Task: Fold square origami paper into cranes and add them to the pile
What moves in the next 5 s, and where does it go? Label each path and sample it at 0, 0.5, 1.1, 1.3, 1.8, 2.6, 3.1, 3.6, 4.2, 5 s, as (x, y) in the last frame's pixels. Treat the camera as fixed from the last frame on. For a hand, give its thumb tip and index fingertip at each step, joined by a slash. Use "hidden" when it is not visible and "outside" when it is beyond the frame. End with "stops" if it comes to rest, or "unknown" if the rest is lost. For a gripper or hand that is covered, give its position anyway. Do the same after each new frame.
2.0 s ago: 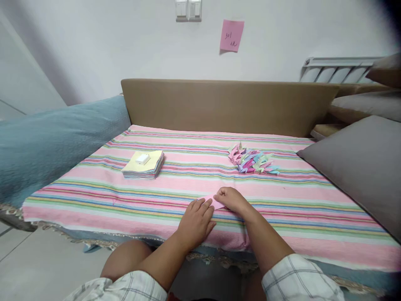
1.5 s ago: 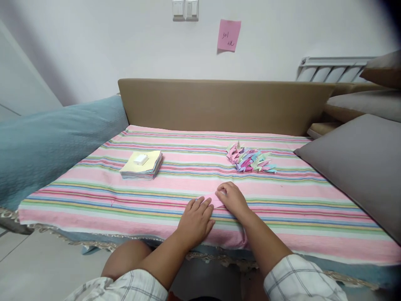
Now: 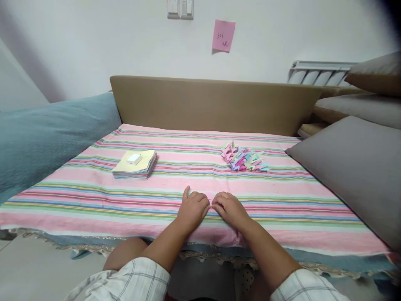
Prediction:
left hand: (209, 205)/(209, 206) (207, 203)/(205, 205) (204, 201)/(202, 204) (204, 202)/(202, 204) (203, 201)/(209, 201) (203, 204)/(209, 202) (202, 203)/(209, 201) (199, 206)/(207, 204) (197, 208)/(205, 205) (203, 212)/(208, 204)
right hand: (214, 205)/(213, 207) (213, 203)/(215, 207) (212, 201)/(216, 206) (212, 201)/(215, 205) (213, 200)/(214, 203) (222, 206)/(211, 206) (220, 208)/(209, 205) (219, 208)/(207, 205) (222, 209)/(210, 205) (223, 205)/(212, 201)

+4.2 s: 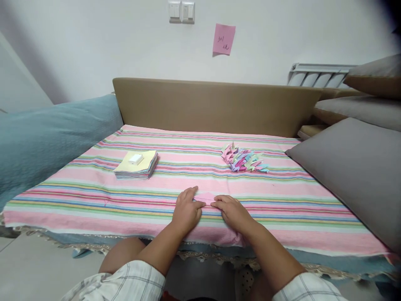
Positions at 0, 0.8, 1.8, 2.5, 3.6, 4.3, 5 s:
left hand: (197, 207)/(206, 205) (203, 212)/(209, 204) (212, 212)/(208, 200) (203, 208)/(211, 202) (205, 208)/(205, 206) (204, 203)/(203, 205) (203, 203)/(203, 203)
right hand: (222, 209)/(210, 205) (223, 205)/(213, 201) (217, 208)/(208, 207) (220, 209)/(211, 205) (211, 206)/(211, 206) (212, 201)/(212, 206) (212, 202)/(212, 204)

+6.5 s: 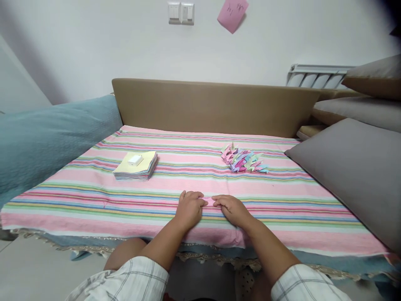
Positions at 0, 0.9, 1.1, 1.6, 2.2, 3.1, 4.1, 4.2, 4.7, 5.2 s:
left hand: (201, 205)/(209, 205) (201, 205)/(208, 204) (199, 209)/(207, 207) (197, 209)/(202, 207) (199, 207)/(203, 205) (207, 202)/(206, 204) (208, 196)/(204, 197) (210, 196)/(205, 196) (211, 196)/(206, 198) (208, 196)/(203, 200)
right hand: (223, 205)/(212, 206) (216, 207)/(207, 206) (216, 206)/(207, 206) (217, 206)/(207, 207) (217, 206)/(207, 206) (227, 200)/(218, 190) (211, 196)/(211, 195) (211, 196)/(210, 195) (212, 196)/(214, 194) (209, 198)/(209, 198)

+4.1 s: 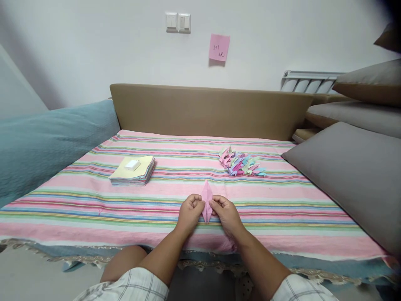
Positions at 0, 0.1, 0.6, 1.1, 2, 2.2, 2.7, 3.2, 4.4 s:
left hand: (206, 201)/(202, 202) (208, 201)/(203, 201) (209, 201)/(204, 204) (206, 201)/(201, 206) (207, 203)/(210, 205) (206, 203)/(209, 208) (207, 204)/(207, 204) (208, 205)/(209, 204) (207, 204)/(204, 202)

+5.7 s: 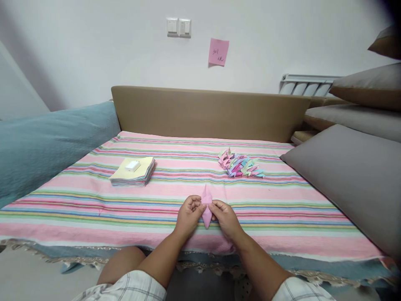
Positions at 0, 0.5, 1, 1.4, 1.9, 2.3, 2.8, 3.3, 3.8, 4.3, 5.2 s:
pink folded origami paper: (207, 206) (208, 209) (206, 207) (207, 209) (207, 212) (207, 214) (208, 218) (208, 219) (207, 216) (205, 208) (205, 215)
left hand: (206, 205)/(202, 200) (208, 205)/(202, 203) (207, 206)/(202, 201) (207, 207)/(202, 202) (208, 209)/(203, 205) (211, 212)/(205, 208) (213, 215)/(208, 214) (213, 216)/(206, 215) (212, 212)/(206, 211) (205, 202)/(199, 196) (203, 208)/(206, 210)
right hand: (209, 204)/(206, 208) (210, 205)/(206, 208) (208, 205)/(205, 207) (208, 205)/(207, 209) (209, 203)/(208, 206) (208, 203)/(207, 206) (210, 202)/(210, 207) (211, 201)/(213, 208) (211, 199)/(208, 198) (206, 205)/(211, 199) (205, 211)/(200, 212)

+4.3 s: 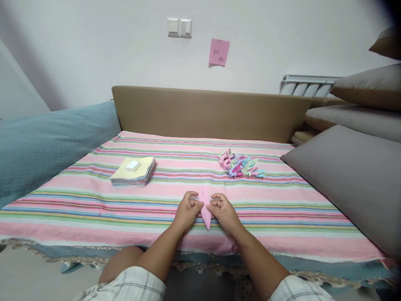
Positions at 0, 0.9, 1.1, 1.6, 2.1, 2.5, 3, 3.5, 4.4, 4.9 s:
left hand: (205, 202)/(199, 196) (203, 208)/(206, 211) (202, 209)/(207, 209) (201, 210)/(208, 208) (202, 210)/(205, 210) (199, 220)/(204, 209) (199, 217)/(204, 211) (203, 224)/(204, 211) (202, 208)/(201, 213) (202, 205)/(198, 211)
right hand: (206, 205)/(211, 199) (205, 211)/(201, 213) (209, 213)/(201, 215) (212, 222)/(207, 231) (209, 212)/(205, 209) (213, 213)/(204, 209) (212, 218)/(204, 210) (209, 217)/(204, 211) (206, 208)/(206, 208) (206, 206)/(206, 206)

